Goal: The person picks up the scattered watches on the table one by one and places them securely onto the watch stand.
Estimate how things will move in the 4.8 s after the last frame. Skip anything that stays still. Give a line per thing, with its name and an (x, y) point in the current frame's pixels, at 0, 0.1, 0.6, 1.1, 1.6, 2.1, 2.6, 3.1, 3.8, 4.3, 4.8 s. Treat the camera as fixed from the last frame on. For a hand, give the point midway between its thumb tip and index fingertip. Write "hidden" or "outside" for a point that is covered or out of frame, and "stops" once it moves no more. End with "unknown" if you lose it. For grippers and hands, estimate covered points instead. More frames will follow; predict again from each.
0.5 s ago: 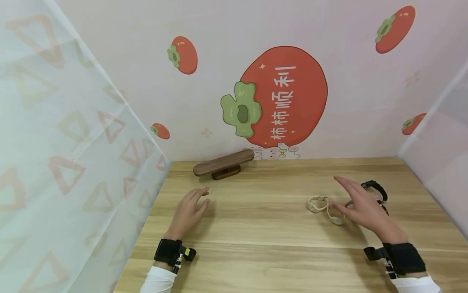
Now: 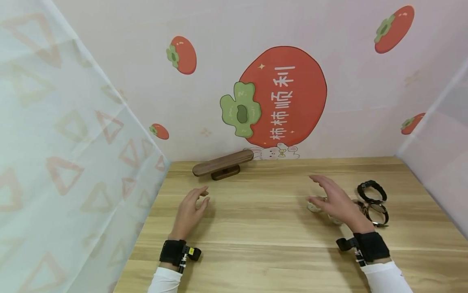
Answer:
left hand: (205, 194) (206, 194) (208, 193) (207, 191) (206, 189) (203, 186) (198, 181) (196, 176) (193, 173) (196, 175) (198, 177)
right hand: (306, 188) (302, 187) (287, 187) (274, 181) (263, 176) (257, 170) (253, 166) (250, 161) (249, 159) (251, 159) (253, 163)

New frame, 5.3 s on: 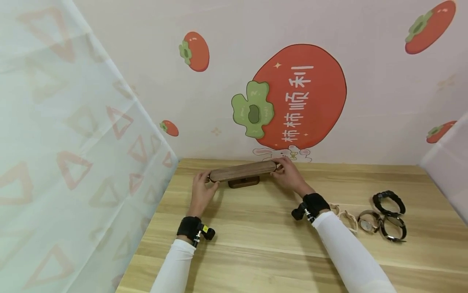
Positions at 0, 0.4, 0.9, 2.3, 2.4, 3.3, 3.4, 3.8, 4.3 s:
wooden watch stand: (243, 173) (249, 174) (258, 175) (278, 177) (280, 178) (286, 179) stops
left hand: (212, 177) (218, 177) (226, 177) (245, 177) (246, 176) (252, 177) stops
right hand: (268, 167) (276, 169) (285, 171) (308, 177) (310, 178) (316, 180) stops

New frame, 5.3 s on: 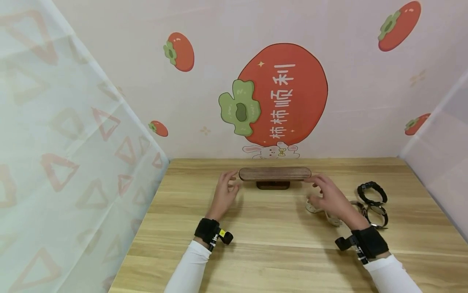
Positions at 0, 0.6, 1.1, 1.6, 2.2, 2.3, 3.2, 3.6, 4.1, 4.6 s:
cream wristwatch: (313, 206) (312, 206) (313, 207) (312, 208) (311, 207) (311, 206) (309, 198) (310, 194) (311, 188) (312, 186)
right hand: (304, 189) (305, 209) (307, 207) (307, 208) (306, 208) (306, 207) (304, 199) (306, 193) (308, 190) (309, 188)

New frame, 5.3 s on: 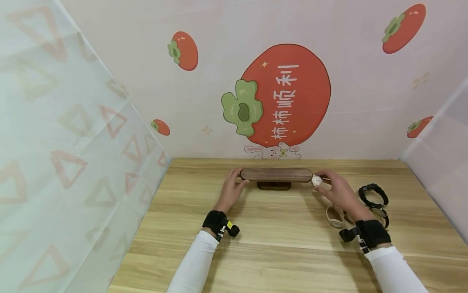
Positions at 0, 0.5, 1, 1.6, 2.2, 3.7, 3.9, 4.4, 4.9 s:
cream wristwatch: (317, 181) (314, 175) (313, 174) (311, 175) (307, 175) (302, 175) (303, 174) (302, 174) (297, 175)
right hand: (314, 182) (312, 177) (310, 175) (307, 176) (303, 176) (298, 175) (300, 175) (299, 176) (295, 176)

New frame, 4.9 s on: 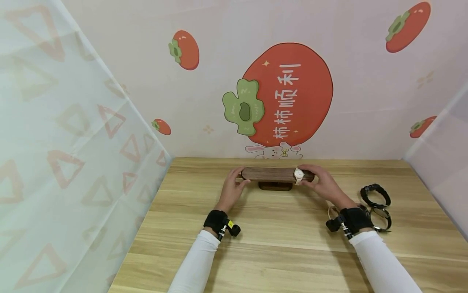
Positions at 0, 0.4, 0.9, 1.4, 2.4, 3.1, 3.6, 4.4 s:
cream wristwatch: (298, 175) (296, 174) (293, 174) (291, 174) (285, 174) stops
left hand: (245, 173) (245, 173) (245, 174) (245, 173) (245, 173) (245, 174) (245, 174) (237, 182)
right hand: (296, 176) (293, 176) (291, 176) (289, 175) (283, 176) (280, 176) (280, 175) (300, 184)

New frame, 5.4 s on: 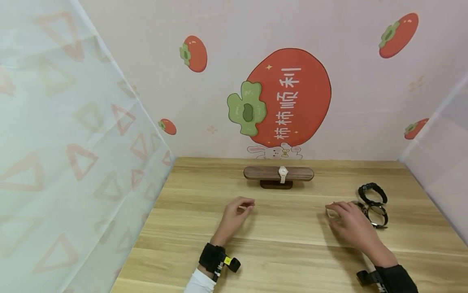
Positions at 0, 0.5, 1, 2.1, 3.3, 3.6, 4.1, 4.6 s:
cream wristwatch: (333, 213) (333, 213) (323, 214) (288, 204) (283, 206) stops
left hand: (251, 205) (257, 211) (261, 214) (279, 207) stops
right hand: (326, 215) (329, 219) (317, 221) (285, 203) (284, 204) (285, 204) (282, 207) (279, 206)

